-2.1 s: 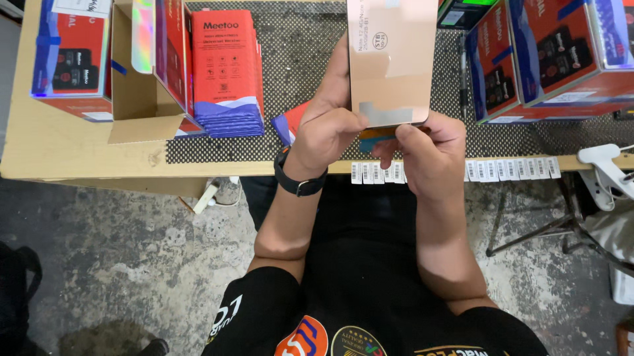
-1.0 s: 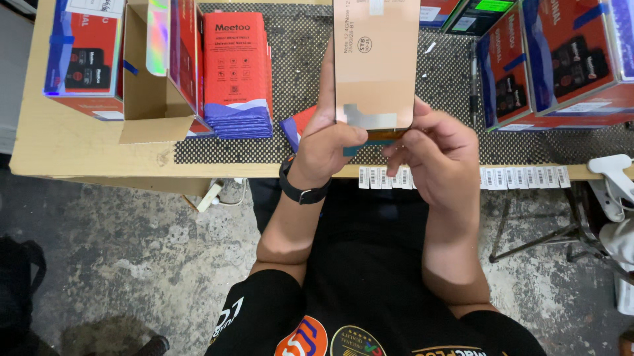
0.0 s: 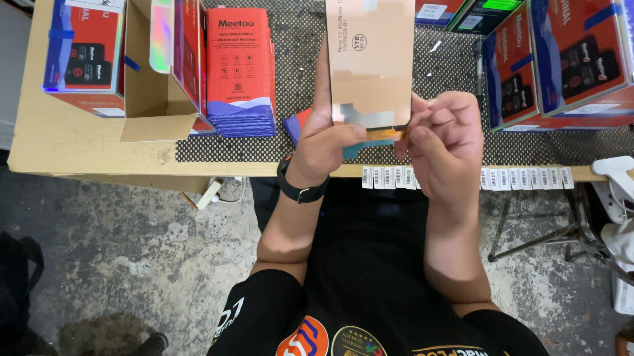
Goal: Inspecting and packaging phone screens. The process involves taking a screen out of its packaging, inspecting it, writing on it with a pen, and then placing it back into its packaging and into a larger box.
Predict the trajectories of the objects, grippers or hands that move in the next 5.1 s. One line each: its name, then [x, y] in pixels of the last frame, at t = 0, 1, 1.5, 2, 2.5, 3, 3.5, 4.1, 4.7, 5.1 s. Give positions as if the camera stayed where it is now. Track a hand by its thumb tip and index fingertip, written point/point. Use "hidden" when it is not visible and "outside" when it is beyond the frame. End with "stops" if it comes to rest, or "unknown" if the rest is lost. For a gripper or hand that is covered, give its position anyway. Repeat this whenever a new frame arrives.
phone screen with copper back: [371, 51] [391, 55] [398, 70] [399, 63] [405, 51] [408, 57] [458, 78] [509, 138] [440, 53] [438, 54]
left hand: [363, 136]/[329, 46] [389, 137]/[348, 53] [388, 153]/[352, 62] [395, 143]/[363, 57] [409, 125]/[379, 62] [408, 136]/[390, 70] [418, 158]/[438, 99] [431, 201]/[466, 153] [413, 129]/[415, 67] [433, 161]/[425, 76]
right hand: [417, 133]/[433, 116] [425, 145]/[453, 130] [441, 166]/[479, 154] [438, 160]/[466, 147] [397, 152]/[483, 103] [421, 155]/[486, 132] [464, 183]/[469, 176] [624, 147]/outside [448, 110]/[487, 47] [423, 123]/[443, 54]

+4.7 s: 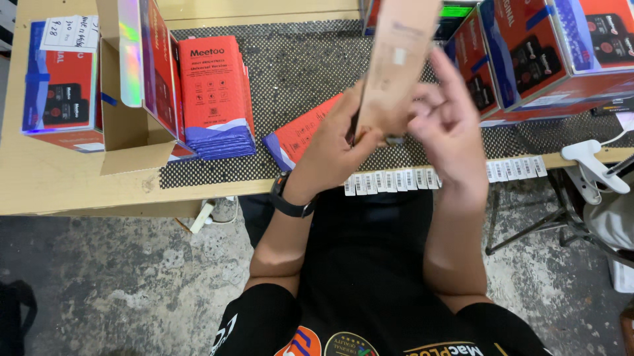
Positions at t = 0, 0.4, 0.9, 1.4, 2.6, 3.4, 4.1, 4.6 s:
phone screen with copper back: [396, 64] [393, 65] [374, 81] [352, 142] [397, 82] [401, 49] [418, 59] [402, 64]
clear printed Meetoo protective film: hidden hidden [371, 77] hidden hidden [401, 49] [418, 59] [401, 69]
left hand: [381, 136]/[375, 79] [402, 164]/[381, 87] [396, 180]/[406, 163] [362, 159]/[358, 141] [343, 147]/[374, 139] [344, 106]/[338, 89] [372, 127]/[368, 103] [377, 122]/[363, 95]
right hand: [411, 116]/[440, 54] [388, 130]/[401, 64] [376, 149]/[369, 90] [372, 196]/[344, 120] [390, 152]/[395, 82] [454, 82]/[488, 42] [504, 29]/[498, 39] [399, 91]/[401, 94]

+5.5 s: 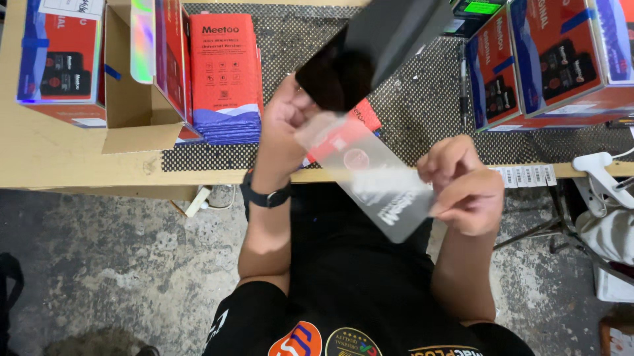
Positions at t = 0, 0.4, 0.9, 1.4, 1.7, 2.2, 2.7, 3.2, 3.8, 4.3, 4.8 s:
phone screen with copper back: [374, 47] [399, 111] [387, 116] [387, 116] [388, 118] [393, 122] [393, 123] [394, 123] [389, 119] [390, 121] [401, 137]
clear printed Meetoo protective film: [369, 176] [400, 182] [383, 174] [385, 176] [385, 180] [386, 183] [384, 184] [384, 183] [389, 132] [390, 121] [401, 137]
left hand: [339, 119]/[321, 74] [331, 163]/[334, 113] [323, 147]/[309, 86] [323, 150]/[304, 87] [323, 152]/[305, 88] [324, 154]/[306, 90] [325, 153]/[306, 92] [327, 154]/[308, 92] [324, 149]/[314, 88] [324, 152]/[315, 87] [327, 152]/[329, 94]
right hand: [437, 225]/[435, 216] [481, 185]/[471, 186] [464, 177]/[460, 178] [464, 178]/[460, 177] [466, 179]/[462, 177] [469, 187]/[463, 183] [469, 189]/[464, 186] [471, 188]/[466, 186] [472, 153]/[469, 160] [478, 151]/[481, 140] [474, 175]/[477, 170]

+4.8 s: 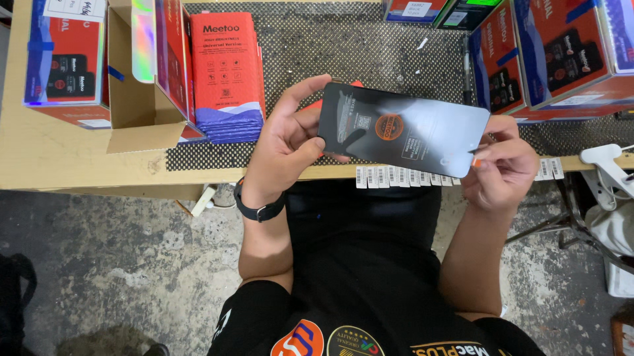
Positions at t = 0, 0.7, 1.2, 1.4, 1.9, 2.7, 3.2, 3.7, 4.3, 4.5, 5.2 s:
phone screen with copper back: [401, 129] [398, 135] [406, 138] [406, 138] [406, 142] [404, 154] [403, 154] [402, 155] [404, 157] [404, 158] [390, 93]
clear printed Meetoo protective film: [401, 129] [400, 133] [408, 131] [412, 128] [416, 128] [423, 147] [418, 153] [415, 156] [416, 159] [414, 160] [397, 86]
left hand: [326, 145]/[327, 85] [333, 119]/[346, 110] [344, 124]/[347, 120] [345, 125]/[348, 122] [347, 129]/[350, 127] [353, 136]/[357, 132] [350, 134]/[352, 130] [348, 133]/[349, 131] [347, 134]/[349, 131] [347, 133]/[347, 134] [334, 111]/[333, 101]
right hand: [477, 166]/[480, 161] [480, 153]/[480, 156] [489, 132]/[491, 132] [494, 130]/[496, 128] [503, 126]/[504, 127] [521, 154]/[517, 158] [513, 175]/[507, 177] [507, 183]/[503, 187] [506, 194]/[501, 194] [505, 197]/[499, 195] [492, 165]/[489, 172]

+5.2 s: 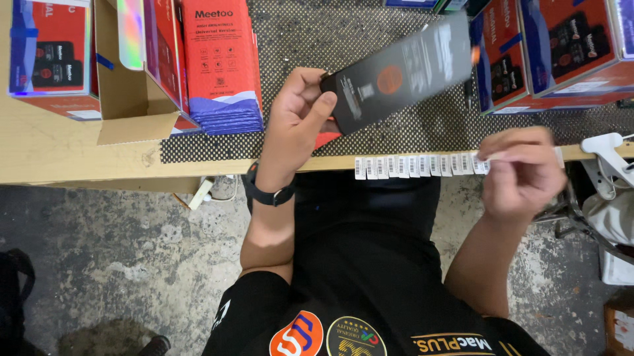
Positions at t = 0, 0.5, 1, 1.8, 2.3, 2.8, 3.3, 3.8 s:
phone screen with copper back: [391, 81] [421, 46] [415, 43] [403, 36] [419, 44] [432, 51] [414, 82] [360, 116]
clear printed Meetoo protective film: [399, 74] [424, 44] [415, 43] [403, 36] [419, 44] [432, 51] [414, 82] [360, 116]
left hand: [333, 100]/[333, 90] [368, 109]/[362, 93] [362, 109]/[351, 93] [372, 117]/[350, 102] [378, 122]/[358, 106] [387, 131]/[368, 114] [382, 120]/[375, 90] [335, 89]/[346, 74]
right hand: [495, 155]/[492, 163] [380, 168]/[376, 112] [495, 54]/outside [395, 99]/[393, 79] [429, 94]/[407, 92] [428, 104]/[423, 82] [414, 119]/[413, 104] [366, 152]/[361, 136]

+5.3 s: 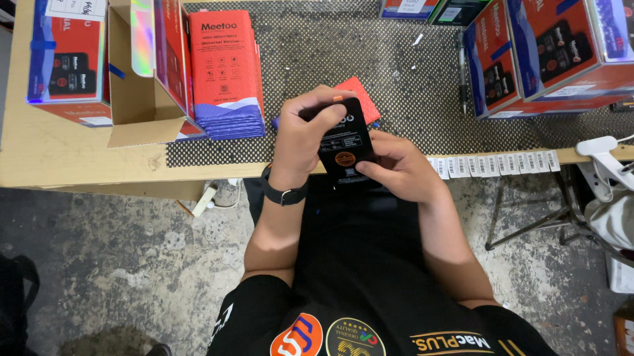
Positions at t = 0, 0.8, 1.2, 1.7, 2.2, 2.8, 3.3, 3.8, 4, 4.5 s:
phone screen with copper back: [343, 141] [373, 116] [401, 72] [359, 86] [343, 77] [373, 100] [375, 114] [338, 99] [334, 93] [333, 92]
clear printed Meetoo protective film: [343, 141] [373, 116] [401, 70] hidden hidden hidden hidden hidden hidden hidden
left hand: [348, 114]/[353, 100] [332, 114]/[332, 65] [389, 133]/[394, 85] [351, 114]/[358, 79] [330, 99]/[352, 73] [350, 115]/[373, 84] [372, 120]/[368, 83] [334, 101]/[340, 90] [332, 99]/[341, 86] [328, 94]/[341, 81]
right hand: [353, 170]/[345, 164] [379, 150]/[372, 134] [395, 129]/[387, 104] [381, 144]/[379, 124] [363, 147]/[350, 126] [418, 134]/[396, 97] [435, 159]/[412, 121] [416, 221]/[397, 201] [383, 227]/[371, 193] [381, 228]/[366, 184]

